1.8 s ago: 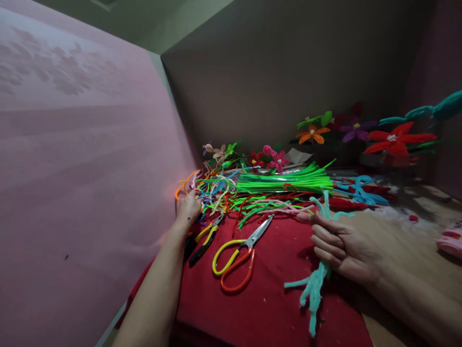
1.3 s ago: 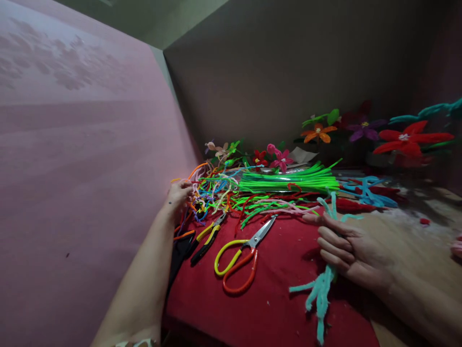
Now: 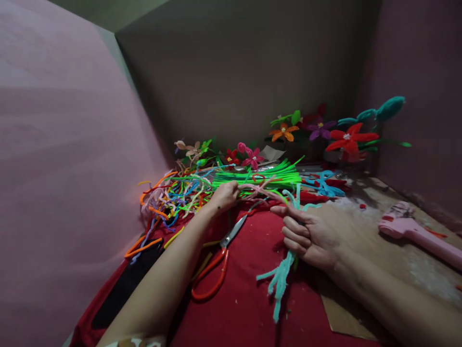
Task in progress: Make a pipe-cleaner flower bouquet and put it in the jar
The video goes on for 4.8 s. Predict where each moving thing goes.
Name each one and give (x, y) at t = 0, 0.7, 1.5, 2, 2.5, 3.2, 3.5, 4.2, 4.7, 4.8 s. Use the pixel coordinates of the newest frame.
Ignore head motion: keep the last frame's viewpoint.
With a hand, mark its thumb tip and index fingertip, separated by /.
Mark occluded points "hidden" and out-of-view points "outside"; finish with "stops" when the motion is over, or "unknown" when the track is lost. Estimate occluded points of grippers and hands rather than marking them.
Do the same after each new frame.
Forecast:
bunch of light teal pipe cleaners: (290, 251) (288, 247) (282, 244) (283, 229) (296, 232) (254, 199) (254, 204) (273, 216) (265, 211) (266, 210)
left hand: (239, 190)/(238, 194) (258, 203)/(255, 204) (241, 185)/(244, 182) (262, 235)/(261, 239) (299, 244)/(292, 256) (251, 215)/(251, 218) (252, 218)/(252, 221) (271, 231)/(266, 240) (268, 227)/(264, 234) (268, 229)/(266, 231)
right hand: (286, 208)/(277, 210) (289, 203)/(282, 207) (282, 211)/(270, 215) (295, 198)/(291, 199) (300, 191)/(303, 200) (342, 166)/(338, 175) (314, 261)/(307, 260) (268, 210)/(276, 218) (271, 218)/(270, 216) (272, 217)/(268, 214)

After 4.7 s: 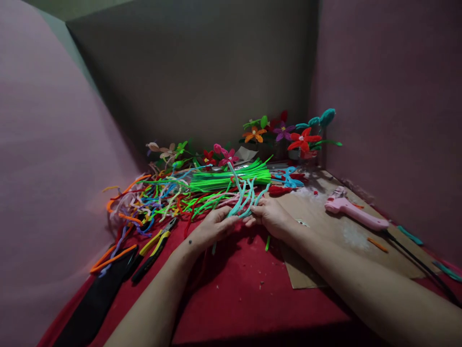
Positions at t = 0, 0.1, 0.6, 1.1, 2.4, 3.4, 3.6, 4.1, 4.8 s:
bunch of light teal pipe cleaners: (240, 204) (241, 204) (231, 198) (242, 194) stops
light teal pipe cleaner: hidden hidden (250, 207) (235, 205) (238, 215) (234, 224) (234, 225) (235, 223) (239, 213)
left hand: (243, 217)/(240, 225) (243, 219)/(242, 222) (225, 216)/(224, 209) (239, 210)/(252, 215) (245, 209)/(246, 201) (225, 198)/(225, 209) (225, 197)/(225, 210) (217, 194)/(223, 202) (243, 211)/(237, 216)
right hand: (246, 210)/(244, 208) (246, 209)/(242, 207) (257, 193)/(257, 193) (259, 193)/(260, 195) (246, 208)/(245, 219) (233, 229)/(234, 240) (232, 237)/(242, 247) (235, 236)/(239, 246) (239, 227)/(242, 233)

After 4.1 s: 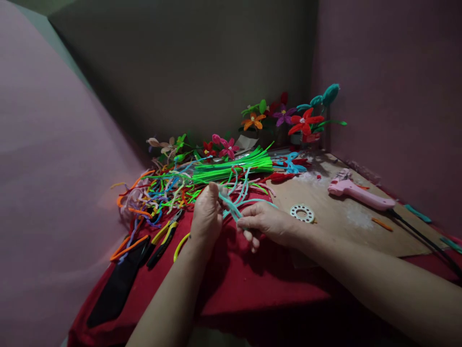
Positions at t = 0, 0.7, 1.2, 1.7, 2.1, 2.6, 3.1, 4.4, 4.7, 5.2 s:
light teal pipe cleaner: (235, 210) (239, 201) (239, 204) (238, 204) (240, 199) (240, 203) (240, 202) (243, 205) stops
left hand: (214, 184)/(222, 192) (242, 199)/(237, 204) (239, 196)/(232, 202) (240, 195)/(233, 205) (244, 200)/(241, 206) (243, 200)/(238, 202) (243, 196)/(235, 205) stops
right hand: (235, 223)/(240, 231) (238, 214)/(242, 219) (244, 211)/(243, 211) (239, 213)/(246, 225) (241, 207)/(245, 220) (246, 209)/(243, 210) (242, 207)/(244, 207) (242, 210)/(248, 216) (241, 208)/(247, 215) (245, 211)/(253, 216)

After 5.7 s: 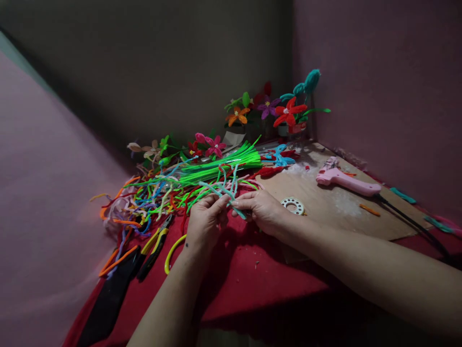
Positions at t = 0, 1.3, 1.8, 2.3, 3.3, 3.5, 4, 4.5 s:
light teal pipe cleaner: (231, 202) (227, 207) (227, 207) (227, 206) (231, 206) (232, 207) (233, 210) (230, 215)
left hand: (230, 197)/(225, 205) (227, 216)/(227, 220) (228, 206)/(225, 212) (228, 209)/(227, 205) (231, 213)/(229, 212) (230, 211)/(229, 214) (235, 208)/(234, 219) (228, 215)/(230, 215)
right hand: (233, 204)/(234, 209) (235, 213)/(239, 224) (234, 207)/(233, 216) (231, 204)/(232, 212) (233, 215)/(234, 219) (232, 216)/(233, 218) (239, 210)/(240, 217) (232, 215)/(235, 221)

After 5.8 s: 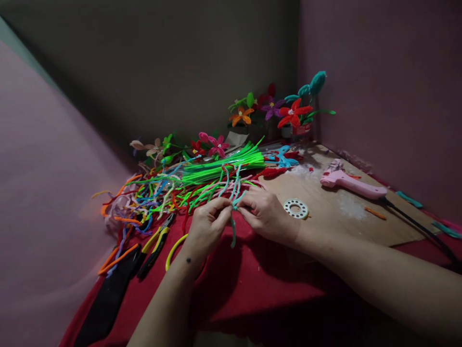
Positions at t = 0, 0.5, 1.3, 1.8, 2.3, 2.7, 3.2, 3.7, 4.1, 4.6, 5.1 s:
right hand: (242, 207)/(241, 213) (237, 206)/(229, 197) (246, 218)/(251, 224) (241, 218)/(244, 222) (235, 212)/(240, 217) (235, 216)/(240, 221) (238, 228)/(242, 232) (232, 213)/(233, 221) (234, 217)/(238, 223) (237, 221)/(239, 225) (236, 221)/(237, 226)

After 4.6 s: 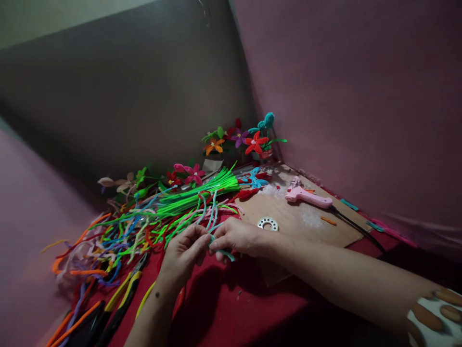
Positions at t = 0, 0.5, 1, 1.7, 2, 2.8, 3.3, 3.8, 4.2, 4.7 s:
light teal pipe cleaner: (213, 240) (210, 243) (210, 250) (210, 235) (211, 238) (212, 234) (211, 239) (211, 243) (211, 249) (212, 244)
right hand: (213, 251)/(214, 255) (210, 252)/(211, 256) (210, 257)/(209, 263) (211, 245)/(214, 255) (212, 247)/(218, 257) (212, 244)/(217, 253) (211, 248)/(213, 255) (212, 250)/(216, 258) (209, 257)/(216, 265) (207, 249)/(215, 259)

